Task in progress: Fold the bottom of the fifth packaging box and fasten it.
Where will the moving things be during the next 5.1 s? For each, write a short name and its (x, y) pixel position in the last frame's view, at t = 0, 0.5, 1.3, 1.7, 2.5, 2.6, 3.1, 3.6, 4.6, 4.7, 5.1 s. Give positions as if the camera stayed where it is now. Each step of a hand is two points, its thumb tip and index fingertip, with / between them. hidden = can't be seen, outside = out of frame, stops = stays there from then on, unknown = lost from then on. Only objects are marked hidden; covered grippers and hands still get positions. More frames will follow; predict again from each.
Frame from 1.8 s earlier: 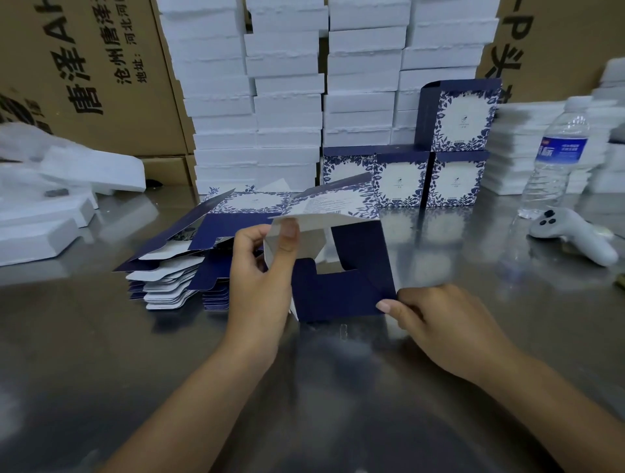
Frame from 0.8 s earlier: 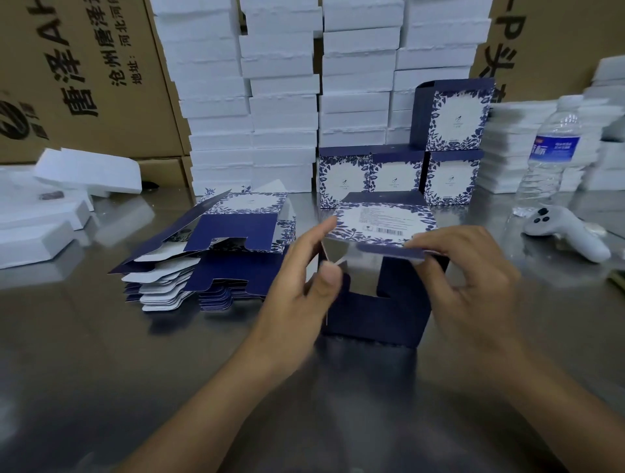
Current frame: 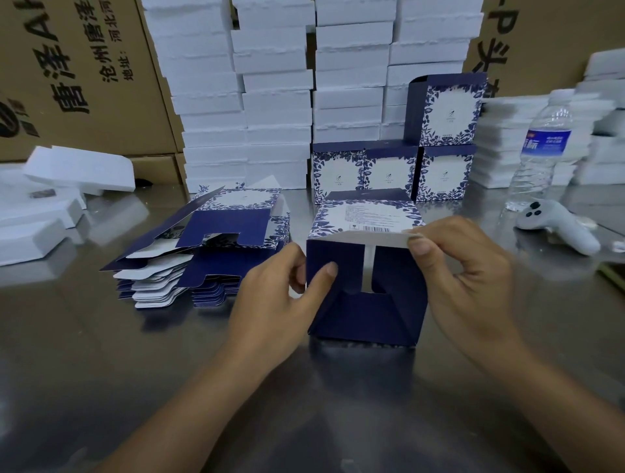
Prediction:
left hand: (332, 260)/(299, 289) (314, 251)/(288, 285) (328, 272)/(290, 298) (331, 283)/(301, 308) (335, 306)/(302, 325) (335, 302)/(303, 323) (333, 309)/(304, 327) (326, 317)/(305, 331) (332, 253)/(335, 240) (335, 256)/(336, 242) (343, 261)/(350, 246)
right hand: (420, 229)/(401, 242) (410, 234)/(397, 243) (412, 233)/(398, 238) (416, 231)/(394, 240) (413, 232)/(392, 240) (416, 232)/(394, 239) (416, 231)/(395, 239) (411, 232)/(393, 241) (377, 256)/(378, 239) (377, 255)/(375, 238) (360, 261)/(362, 238)

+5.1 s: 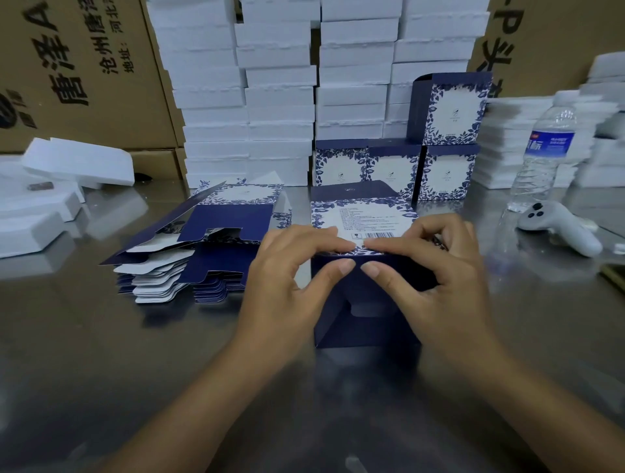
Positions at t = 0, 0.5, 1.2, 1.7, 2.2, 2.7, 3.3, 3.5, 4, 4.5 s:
left hand: (350, 258)/(357, 243) (357, 250)/(362, 253) (344, 245)/(343, 251) (326, 242)/(331, 251) (321, 240)/(319, 252) (320, 240)/(316, 253) (312, 236)/(311, 250) (312, 236)/(313, 248) (340, 264)/(307, 202) (351, 273)/(314, 211)
right hand: (368, 259)/(369, 235) (368, 251)/(367, 241) (375, 246)/(377, 241) (379, 247)/(388, 247) (390, 244)/(396, 245) (408, 237)/(400, 234) (418, 233)/(399, 225) (421, 231)/(397, 226) (372, 294)/(391, 219) (371, 273)/(398, 216)

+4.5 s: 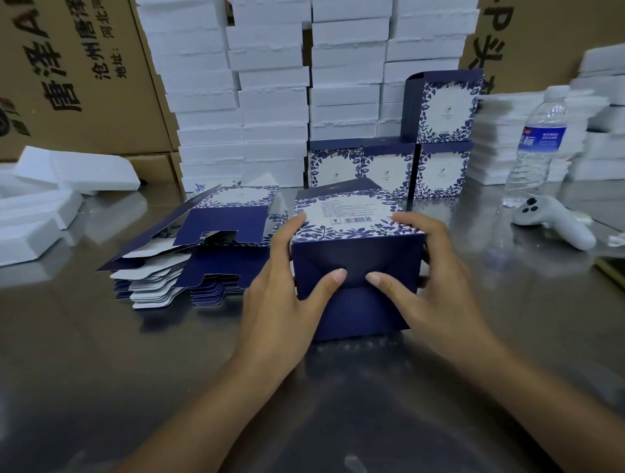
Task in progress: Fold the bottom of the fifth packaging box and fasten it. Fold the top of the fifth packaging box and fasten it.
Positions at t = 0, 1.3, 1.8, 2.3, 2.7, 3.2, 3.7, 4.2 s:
navy floral packaging box: (355, 261) (351, 266) (351, 241) (365, 241) (362, 256) (371, 263) stops
left hand: (346, 273)/(308, 212) (299, 243)/(298, 206) (275, 241)/(298, 217) (316, 249)/(319, 221) (330, 250)/(302, 196) (343, 248)/(342, 251) (334, 242)/(329, 255) (318, 236)/(315, 250)
right hand: (367, 272)/(392, 215) (419, 230)/(401, 200) (395, 248)/(421, 194) (343, 303)/(423, 178) (377, 246)/(377, 205) (376, 242)/(367, 248) (368, 245)/(363, 251) (397, 232)/(392, 252)

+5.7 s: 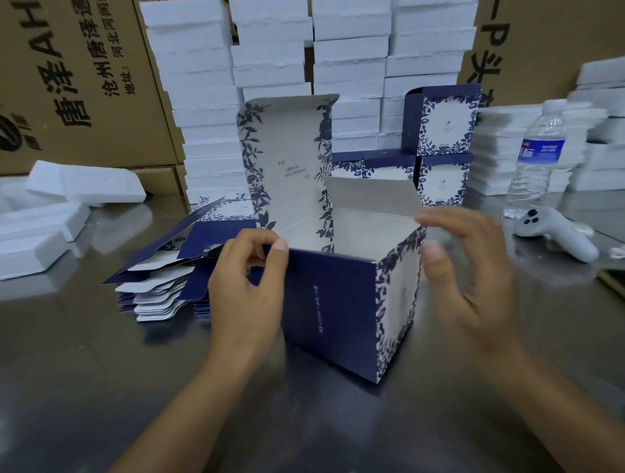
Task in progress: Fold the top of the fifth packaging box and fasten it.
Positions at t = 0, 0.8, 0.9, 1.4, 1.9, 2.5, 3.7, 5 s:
navy floral packaging box: (347, 288) (355, 307) (355, 308) (366, 307) (372, 306) (381, 306) (375, 312) (380, 315)
left hand: (281, 239)/(288, 248) (278, 238)/(292, 220) (282, 237)/(292, 220) (315, 271)/(323, 220) (317, 271)/(325, 224) (320, 269)/(328, 224) (300, 244)/(329, 226) (347, 230)/(348, 234)
right hand: (431, 237)/(418, 215) (412, 257)/(399, 284) (404, 270)/(393, 296) (402, 262)/(431, 288) (400, 239)/(413, 253) (405, 233)/(423, 235) (385, 221)/(391, 229) (352, 225)/(355, 229)

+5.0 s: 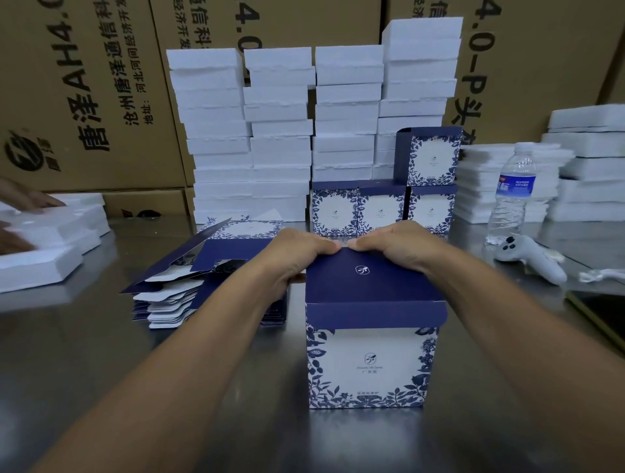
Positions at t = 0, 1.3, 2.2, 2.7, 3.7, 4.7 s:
navy floral packaging box: (369, 324) (369, 325) (369, 330) (372, 329) (359, 280) (361, 280)
left hand: (341, 249)/(343, 253) (327, 241)/(317, 260) (320, 237)/(315, 257) (320, 236)/(308, 259) (341, 252)/(348, 254) (330, 253)/(342, 249)
right hand: (345, 245)/(348, 249) (365, 244)/(368, 255) (384, 238)/(385, 252) (376, 287)/(374, 286) (351, 250)/(355, 252) (387, 252)/(385, 250)

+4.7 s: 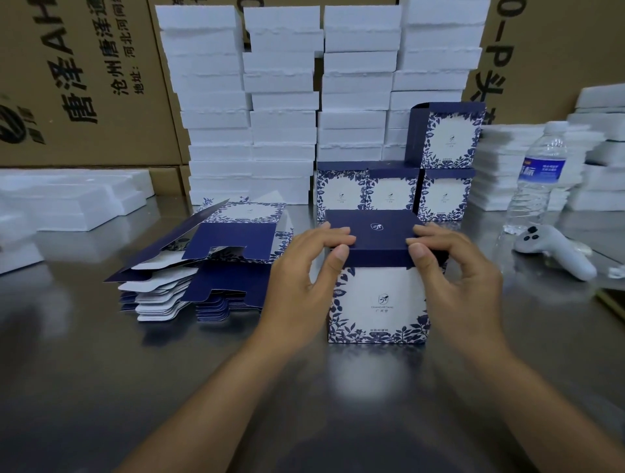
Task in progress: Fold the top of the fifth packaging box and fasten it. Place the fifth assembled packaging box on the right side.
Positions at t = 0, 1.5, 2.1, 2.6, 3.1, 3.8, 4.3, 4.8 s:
navy floral packaging box: (378, 275) (365, 270) (377, 231) hidden hidden (394, 138) stops
left hand: (343, 244)/(358, 239) (348, 264)/(350, 239) (334, 262)/(343, 263) unknown
right hand: (409, 243)/(408, 242) (402, 260)/(414, 223) (348, 256)/(413, 189) unknown

